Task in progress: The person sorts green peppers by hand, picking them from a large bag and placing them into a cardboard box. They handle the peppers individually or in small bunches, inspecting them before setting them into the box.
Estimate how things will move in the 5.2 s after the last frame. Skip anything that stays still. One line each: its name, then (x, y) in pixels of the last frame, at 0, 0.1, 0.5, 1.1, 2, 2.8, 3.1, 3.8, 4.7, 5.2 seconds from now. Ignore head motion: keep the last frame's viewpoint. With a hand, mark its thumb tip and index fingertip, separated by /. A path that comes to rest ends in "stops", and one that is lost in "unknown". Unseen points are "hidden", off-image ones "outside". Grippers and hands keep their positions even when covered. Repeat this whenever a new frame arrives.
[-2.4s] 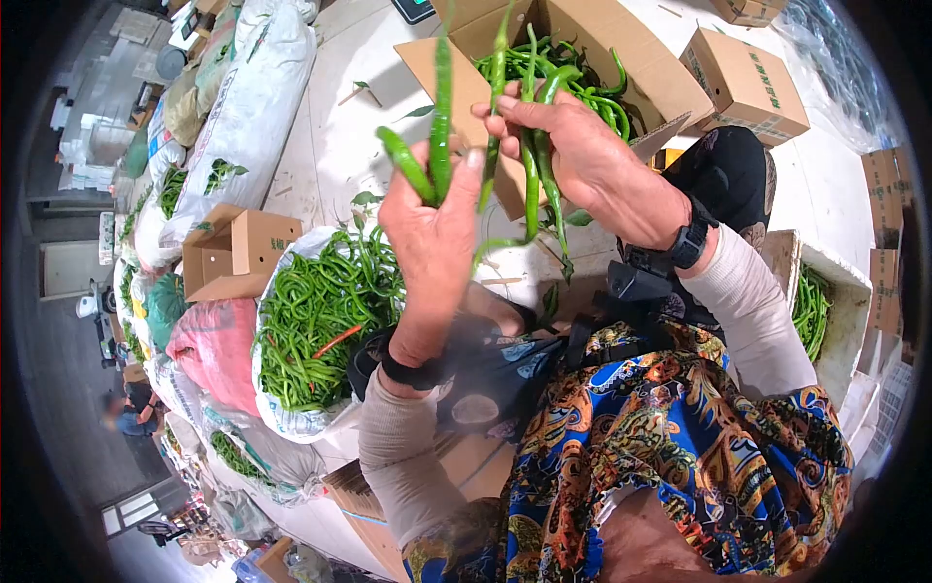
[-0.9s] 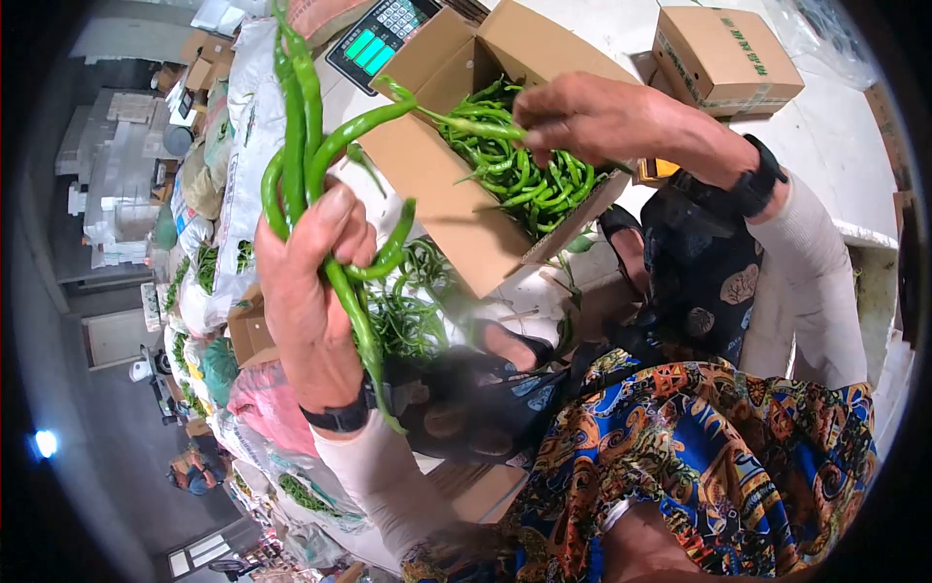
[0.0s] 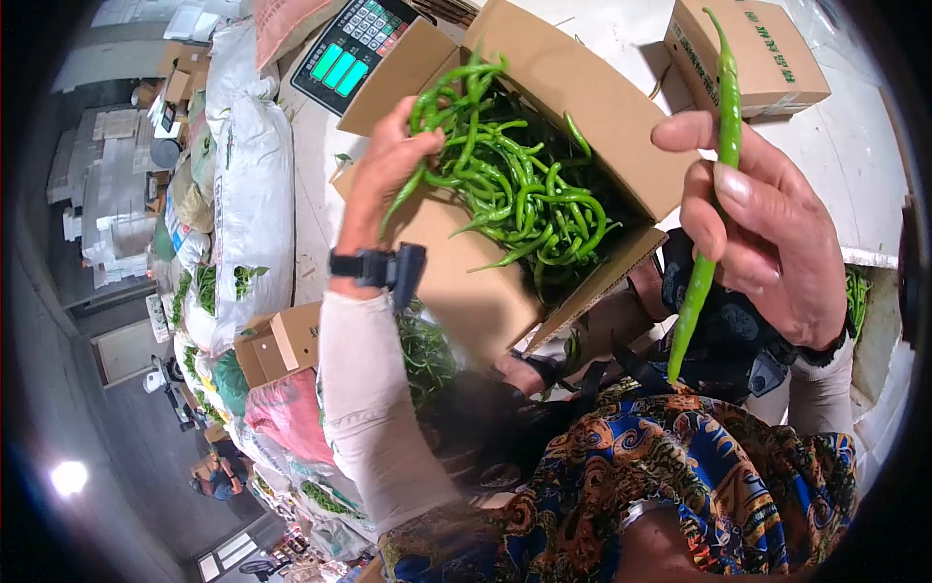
small bunch of green peppers: (444, 117) (443, 122) (471, 122) (486, 145) (494, 140) hidden hidden hidden hidden hidden
long straight green pepper: (719, 204) (719, 207) (702, 199) (693, 201) (687, 194) (697, 181) (691, 180) (690, 169) (677, 173) (675, 183)
left hand: (436, 140)/(438, 110) (421, 157)/(436, 121) (452, 117)/(447, 94) (478, 147)/(464, 118) (468, 131)/(466, 101) (497, 148)/(490, 136) (478, 141)/(474, 136) (535, 151)/(527, 140) (553, 162)/(535, 142) (563, 199)/(562, 179)
right hand: (724, 156)/(659, 135) (715, 168)/(653, 147) (692, 177)/(640, 159) (688, 177)/(652, 174) (672, 188)/(643, 194) (683, 181)/(651, 187) (679, 173)/(644, 179) (672, 161)/(646, 167) (662, 169)/(635, 176) (664, 160)/(633, 164)

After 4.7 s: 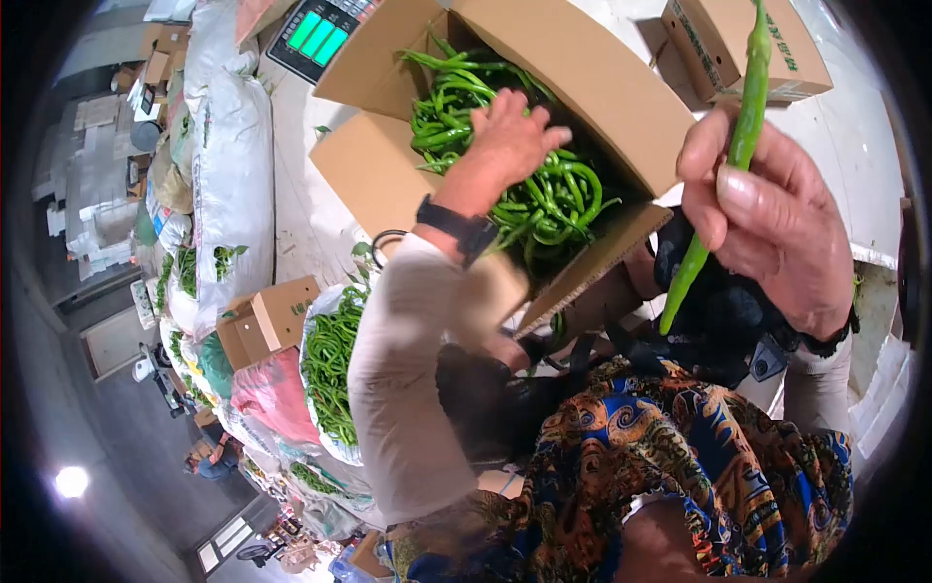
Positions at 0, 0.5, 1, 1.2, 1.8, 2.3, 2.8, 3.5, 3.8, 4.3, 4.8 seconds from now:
long straight green pepper: (735, 168) (729, 178) (716, 164) (717, 155) (862, 176) hidden hidden hidden hidden hidden hidden
bunch of green peppers with a ring-shaped one: hidden hidden hidden hidden hidden hidden hidden (432, 279) (464, 264) stops
left hand: (556, 136)/(536, 113) (568, 177)/(567, 155) (549, 146)/(506, 98) (538, 114)/(494, 79) (422, 124)/(421, 107) (320, 240)/(321, 226) (414, 331)/(412, 322) (448, 303)/(439, 297) (420, 274)/(412, 266) (404, 247)/(392, 248) (450, 275)/(440, 264)
right hand: (725, 162)/(682, 163) (722, 149)/(678, 148) (707, 165)/(671, 163) (699, 178)/(662, 169) (871, 160)/(862, 161) (866, 216)/(863, 201) (520, 342)/(520, 333) (466, 302)/(469, 296) (456, 256)/(456, 268) (446, 267)/(453, 265) (456, 261)/(461, 260)

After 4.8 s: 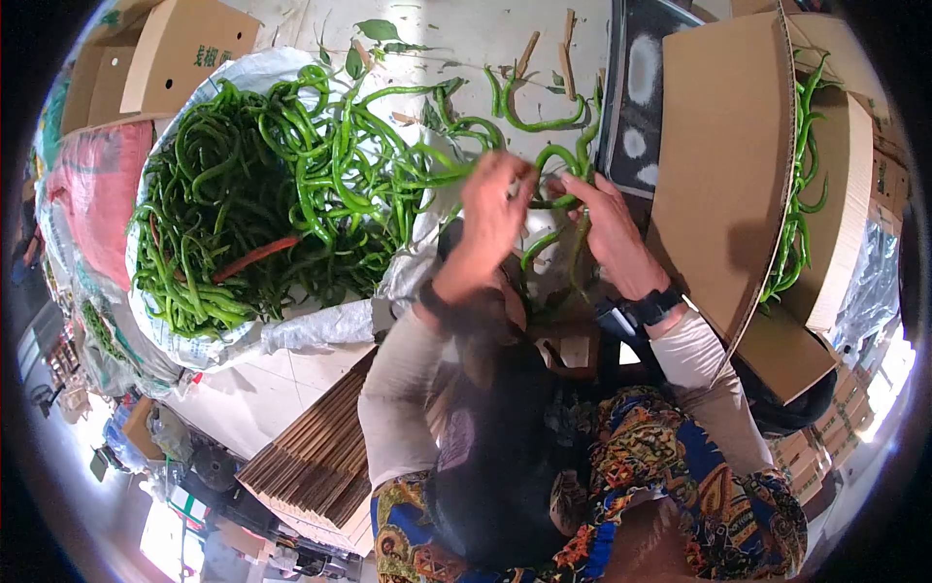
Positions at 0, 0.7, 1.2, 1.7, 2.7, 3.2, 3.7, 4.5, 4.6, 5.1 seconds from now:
bunch of green peppers with a ring-shaped one: (572, 178) (630, 193) (617, 250) (626, 255) (621, 265) (614, 274) (709, 429) (838, 402) (839, 393) (846, 353)
bunch of curved green peppers: hidden hidden hidden (469, 160) (460, 161) (422, 146) (457, 170) (837, 339) (839, 312) (813, 196)
left hand: (527, 179)/(530, 156) (479, 155)/(484, 141) (534, 110)/(543, 95) (551, 230)/(549, 212) (476, 190)/(468, 177) (429, 188)/(437, 137) (588, 555)/(592, 148) unknown
right hand: (568, 176)/(561, 175) (644, 190)/(639, 201) (610, 261)/(612, 255) (617, 272)/(616, 258) (613, 279)/(612, 269) (608, 306)/(607, 282) (705, 459)/(697, 438) (851, 389)/(850, 393) (854, 379)/(854, 384) (871, 344)/(869, 332)

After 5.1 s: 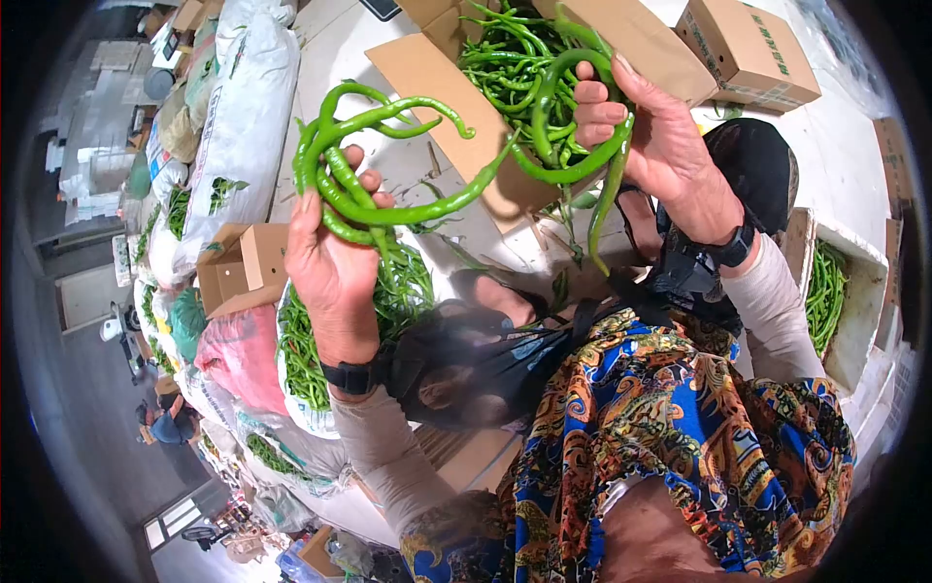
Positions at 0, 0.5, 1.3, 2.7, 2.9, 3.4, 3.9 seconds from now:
bunch of green peppers with a ring-shaped one: (582, 117) (604, 29) hidden hidden hidden hidden hidden
bunch of curved green peppers: (364, 168) (378, 157) (482, 87) (528, 76) stops
left hand: (302, 197)/(325, 149) (341, 192)/(345, 138) (509, 200)/(504, 129) (567, 287)/(580, 230) (562, 294)/(574, 237) (426, 263)/(424, 209) (412, 280)/(413, 263)
right hand: (623, 60)/(582, 68) (623, 2)/outside (500, 118)/(470, 120) (548, 16)/(549, 5) (560, 29)/(562, 15) (542, 12)/(558, 7) (531, 0)/(553, 12)

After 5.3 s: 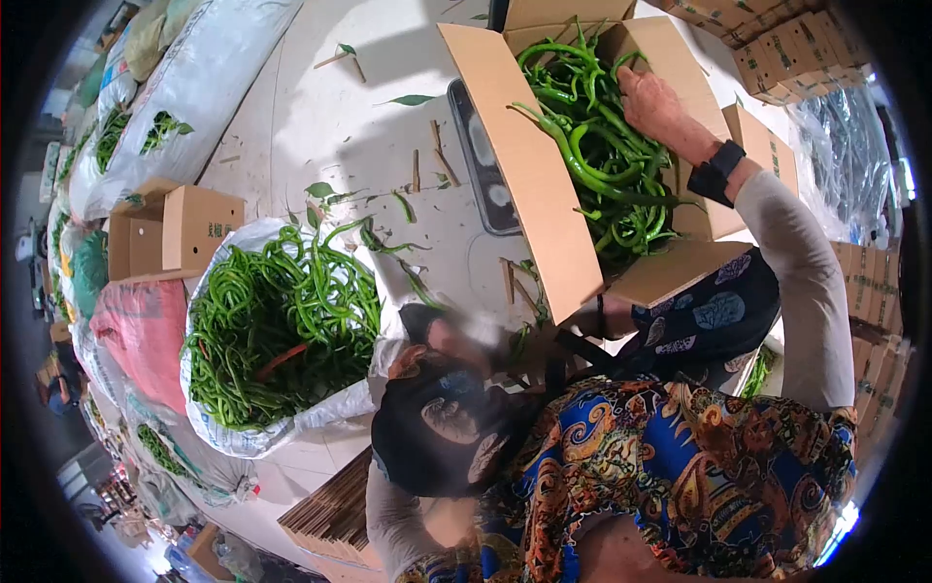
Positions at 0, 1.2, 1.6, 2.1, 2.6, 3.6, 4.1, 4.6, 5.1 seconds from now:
large tangled bunch of green peppers: hidden (285, 265) (291, 258) (295, 259) (298, 255) (278, 282) (226, 327) (167, 373) (355, 434)
thick dark green pepper: hidden hidden hidden hidden hidden hidden (171, 304) (56, 341) (176, 304)
left hand: (439, 347)/(437, 336) (309, 271)/(281, 286) (312, 265)/(286, 272) (317, 266)/(303, 260) (322, 264)/(302, 254) (298, 291)/(286, 290) (218, 331)/(218, 311) (131, 398)/(142, 322) (325, 459)/(367, 384)
right hand: (626, 99)/(624, 80) (522, 350)/(519, 339) (521, 341)/(519, 331) (519, 340)/(516, 329) (516, 339)/(515, 329) (503, 344)/(499, 330) (500, 357)/(495, 343) (516, 377)/(508, 364) (720, 495)/(702, 413)

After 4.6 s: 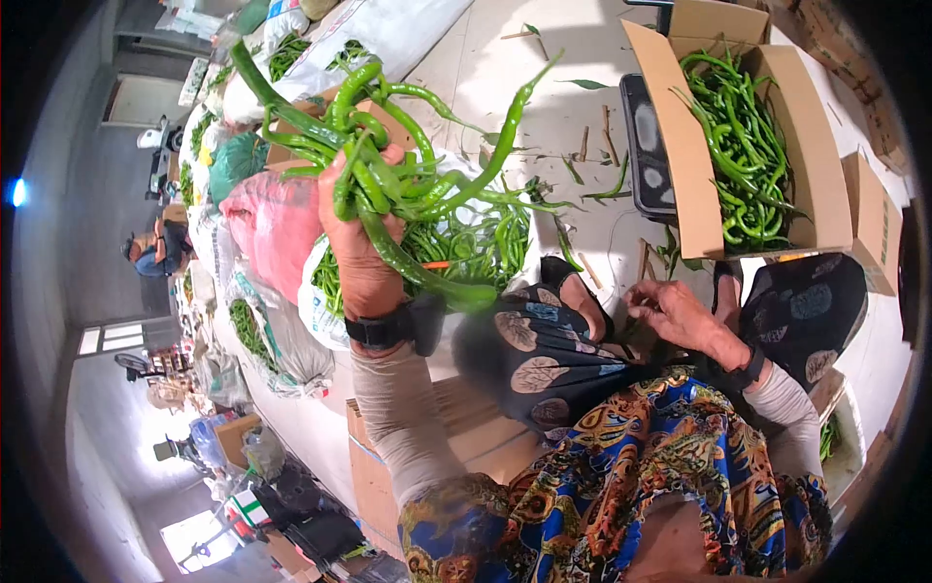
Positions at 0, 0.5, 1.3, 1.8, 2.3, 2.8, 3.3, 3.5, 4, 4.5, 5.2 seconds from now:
large tangled bunch of green peppers: (382, 168) (574, 179) (646, 234) (682, 239) (675, 254) (648, 232) (605, 219) (598, 206) (613, 212) (606, 206) (654, 224)
thick dark green pepper: (284, 105) (530, 53) (882, 315) hidden hidden hidden hidden hidden hidden hidden hidden
small coiled green pepper: hidden hidden hidden hidden hidden hidden (708, 371) (703, 361) (689, 336) (674, 311) (674, 311)
short green pepper: hidden hidden hidden hidden hidden hidden hidden hidden (645, 279) (749, 192) hidden
left hand: (341, 167)/(374, 131) (557, 174)/(588, 158) (623, 218)/(638, 195) (665, 243)/(689, 208) (663, 283)/(686, 241) (657, 237)/(670, 208) (590, 186)/(612, 161) (560, 168)/(600, 145) (576, 200)/(621, 152) (580, 176)/(619, 145) (649, 231)/(673, 190)
right hand: (640, 308)/(635, 297) (785, 199)/(760, 151) unknown

